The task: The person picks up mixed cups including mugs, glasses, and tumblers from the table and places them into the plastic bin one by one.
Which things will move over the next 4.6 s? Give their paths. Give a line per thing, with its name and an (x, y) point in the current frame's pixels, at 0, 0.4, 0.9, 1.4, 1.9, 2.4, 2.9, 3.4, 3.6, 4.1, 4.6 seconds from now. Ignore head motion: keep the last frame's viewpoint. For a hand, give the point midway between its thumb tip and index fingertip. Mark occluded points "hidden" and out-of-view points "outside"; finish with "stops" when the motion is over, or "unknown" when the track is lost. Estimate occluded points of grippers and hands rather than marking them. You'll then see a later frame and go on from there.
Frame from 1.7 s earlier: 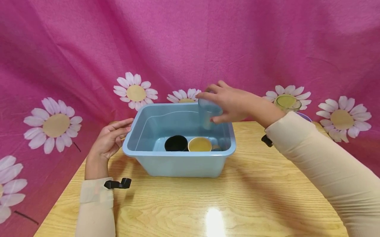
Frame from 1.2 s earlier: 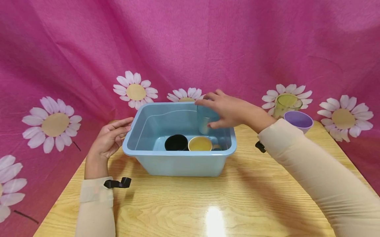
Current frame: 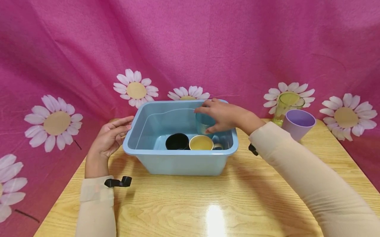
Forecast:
right hand: (202, 122) (201, 124) (202, 127) (202, 129) (201, 129) (202, 126) (207, 118) (218, 111) (225, 109) (245, 109) (271, 113)

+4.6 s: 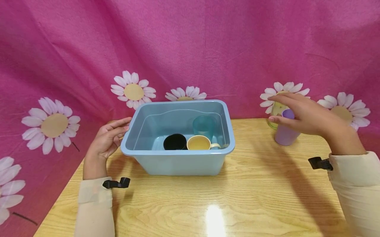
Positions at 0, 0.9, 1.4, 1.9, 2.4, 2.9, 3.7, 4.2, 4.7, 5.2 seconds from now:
purple plastic cup: (290, 128) (290, 128) (290, 128) (291, 129) (290, 128) (289, 128) (286, 132) (286, 129) (283, 124) (278, 115)
right hand: (267, 112) (290, 123) (286, 122) (283, 121) (282, 121) (281, 121) (282, 123) (281, 121) (278, 115) (273, 107)

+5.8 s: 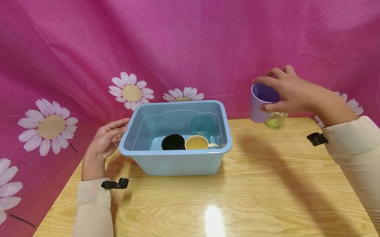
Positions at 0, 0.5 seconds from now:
purple plastic cup: (263, 103) (250, 95)
right hand: (257, 98) (244, 90)

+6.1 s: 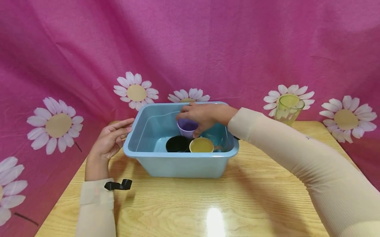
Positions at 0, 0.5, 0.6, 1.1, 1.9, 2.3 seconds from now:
right hand: (187, 129) (188, 129) (188, 129) (188, 127) (204, 111) (222, 105)

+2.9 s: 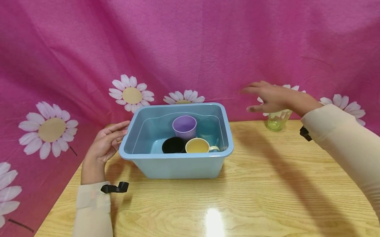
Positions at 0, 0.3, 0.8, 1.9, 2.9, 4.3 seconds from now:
translucent yellow-green tumbler: (278, 116) (278, 116) (278, 116) (279, 114) (279, 116) (272, 99)
right hand: (244, 102) (255, 102) (265, 105) (273, 106) (276, 107) (267, 90)

